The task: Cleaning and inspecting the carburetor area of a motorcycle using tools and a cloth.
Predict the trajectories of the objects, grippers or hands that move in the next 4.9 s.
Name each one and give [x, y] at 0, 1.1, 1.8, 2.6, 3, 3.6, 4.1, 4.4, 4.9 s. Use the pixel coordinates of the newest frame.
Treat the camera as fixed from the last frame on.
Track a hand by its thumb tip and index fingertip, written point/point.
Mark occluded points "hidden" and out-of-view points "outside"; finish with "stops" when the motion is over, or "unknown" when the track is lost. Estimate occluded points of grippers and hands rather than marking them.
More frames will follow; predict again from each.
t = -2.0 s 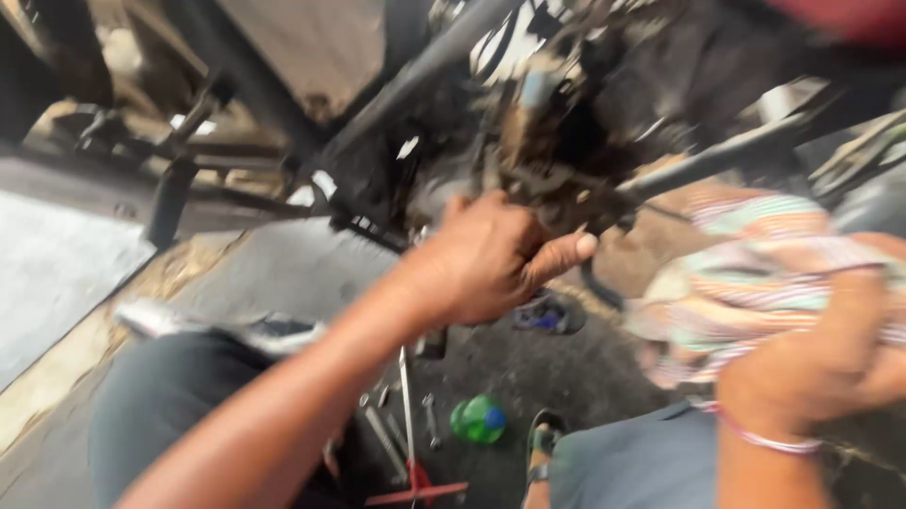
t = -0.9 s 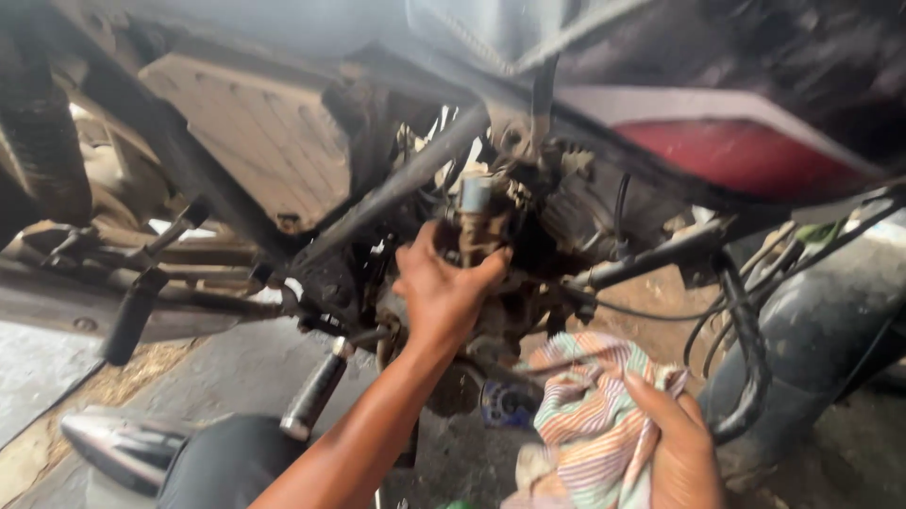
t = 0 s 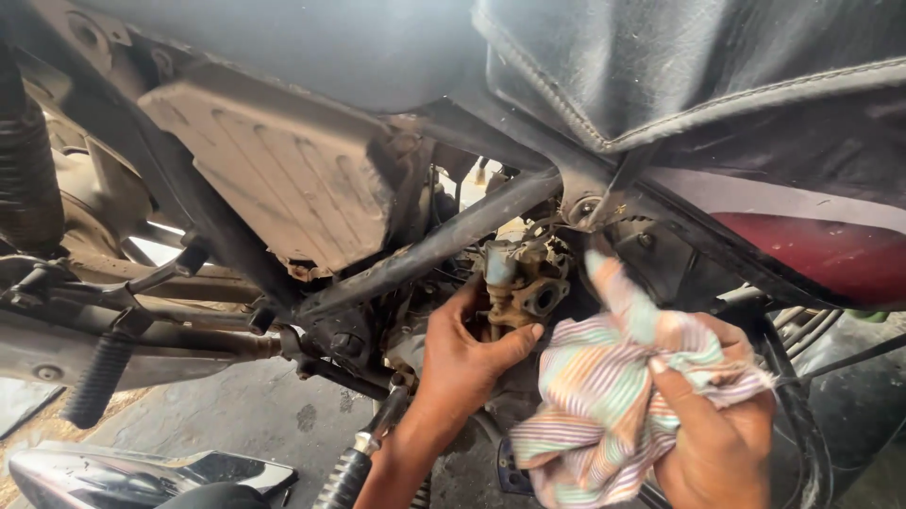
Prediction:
striped cloth: [616, 396] [548, 403] [521, 346] [605, 508] [606, 415] [549, 317] [626, 475] [599, 424] [570, 418]
dirty metal carburetor: [521, 286] [511, 293] [501, 297] [507, 303] [506, 300] [496, 279] [517, 293] [526, 289] [526, 293]
left hand: [541, 333]/[523, 287] [517, 343]/[495, 291] [525, 355]/[510, 296] [517, 341]/[506, 302] [519, 340]/[507, 297] [511, 339]/[506, 303] [519, 338]/[510, 298] [531, 357]/[510, 293] [532, 361]/[511, 288]
right hand: [661, 365]/[679, 328] [529, 428]/[531, 394] [522, 331]/[522, 299] [622, 452]/[629, 405] [660, 389]/[666, 361] [518, 317]/[514, 294] [653, 417]/[641, 388] [664, 389]/[680, 373] [613, 367]/[623, 354]

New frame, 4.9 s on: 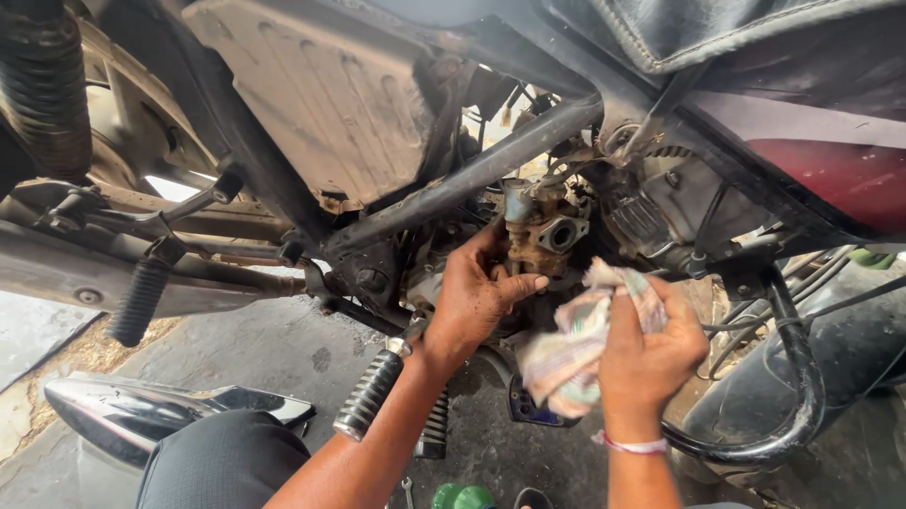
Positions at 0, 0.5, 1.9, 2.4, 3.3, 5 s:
striped cloth: [583, 339] [586, 377] [557, 411] [608, 420] hidden outside
left hand: [550, 285]/[529, 221] [540, 373]/[533, 345] [510, 404]/[506, 391] [439, 350]/[454, 343] unknown
right hand: [625, 292]/[635, 280] [717, 370]/[730, 360] [605, 371]/[621, 343] [810, 399]/[772, 395] outside outside

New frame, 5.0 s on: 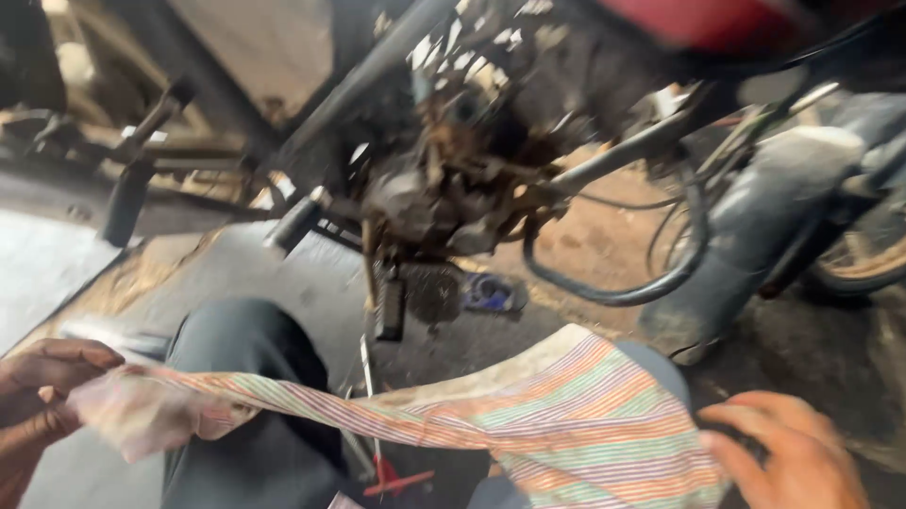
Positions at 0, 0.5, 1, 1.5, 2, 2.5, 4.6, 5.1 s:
striped cloth: [481, 413] [471, 437] [505, 454] [528, 463] [556, 456] [550, 468] [378, 486] [185, 448]
left hand: [83, 399]/[91, 385] [423, 478]/[440, 452] [475, 505]/[478, 476] [493, 482]/[497, 466] [523, 491]/[515, 480] [522, 495]/[502, 497] outside [171, 389]/[172, 378]
right hand: [713, 445]/[721, 420] [487, 507]/[523, 464] [570, 462]/[556, 448] [559, 501]/[554, 440] [583, 470]/[572, 463] [565, 467]/[565, 479] unknown

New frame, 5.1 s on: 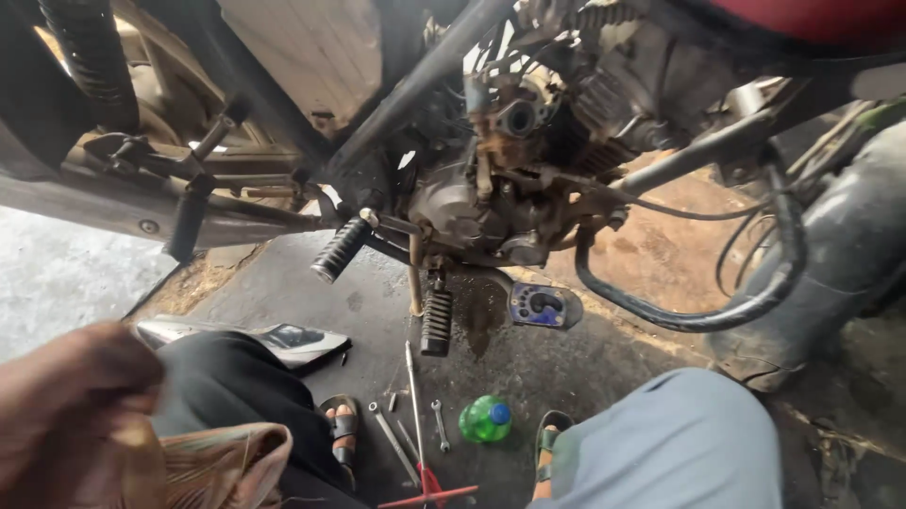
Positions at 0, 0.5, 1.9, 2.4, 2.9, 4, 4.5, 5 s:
striped cloth: [212, 469] outside hidden hidden [389, 271] hidden hidden [497, 222]
dirty metal carburetor: [505, 120] [505, 120] [505, 120] [505, 120] [505, 120] [505, 120] [505, 120] [509, 146]
red-handled screwdriver: [428, 448] [428, 448] [428, 448] [428, 448] hidden hidden [710, 228] [646, 188]
left hand: [200, 404]/[202, 392] outside [499, 295]/[507, 263] [446, 277]/[429, 251] [374, 255]/[366, 241] [508, 233]/[473, 244] [512, 197]/[463, 144] [524, 185]/[502, 143]

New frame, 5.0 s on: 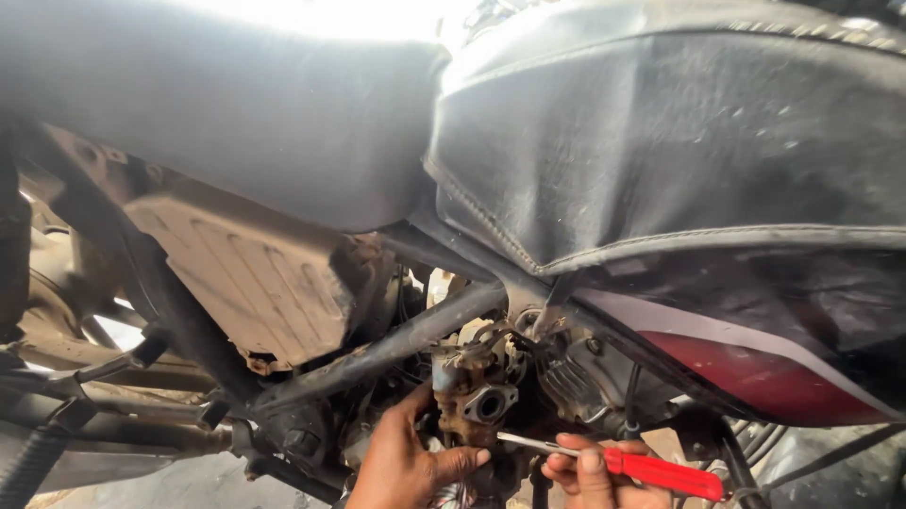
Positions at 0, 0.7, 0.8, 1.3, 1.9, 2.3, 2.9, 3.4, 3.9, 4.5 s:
red-handled screwdriver: [616, 461] [601, 460] [603, 461] [615, 453] [612, 456] [602, 468] [598, 470] [606, 471] [603, 462] [580, 460]
left hand: [488, 458]/[465, 381] [484, 446]/[458, 382] [486, 449]/[460, 384] [488, 446]/[462, 381] [486, 446]/[463, 387] [487, 448]/[469, 396] [479, 451]/[472, 398] [479, 446]/[471, 400] stops
right hand: [596, 448]/[610, 444] [593, 459]/[605, 442] [580, 453]/[595, 439] [574, 448]/[573, 456] [591, 440]/[605, 438] [580, 467]/[589, 445] [577, 467]/[592, 453] [596, 463]/[586, 457] [564, 460]/[579, 444] [565, 463]/[579, 443]

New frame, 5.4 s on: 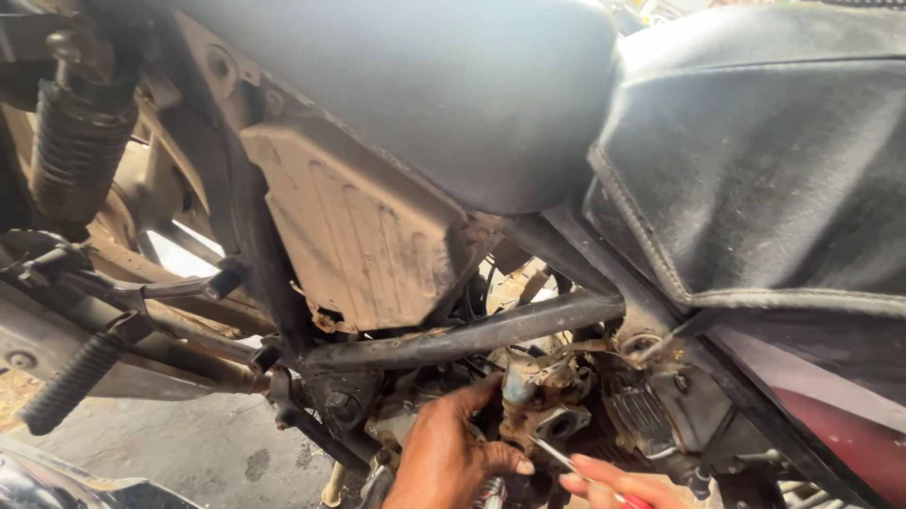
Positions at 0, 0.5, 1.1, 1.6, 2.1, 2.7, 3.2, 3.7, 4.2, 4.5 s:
striped cloth: [491, 495] [491, 502] outside outside outside outside outside outside stops
red-handled screwdriver: [595, 481] [572, 470] [596, 493] [594, 494] [594, 486] [589, 506] outside outside outside outside
right hand: [598, 499]/[590, 478] [577, 495]/[579, 484] outside/[597, 489] [568, 485]/[585, 481] [565, 495]/[552, 484] outside/[580, 505] outside/[573, 491] [628, 485]/[641, 477] [599, 504]/[589, 501] [599, 504]/[598, 488]

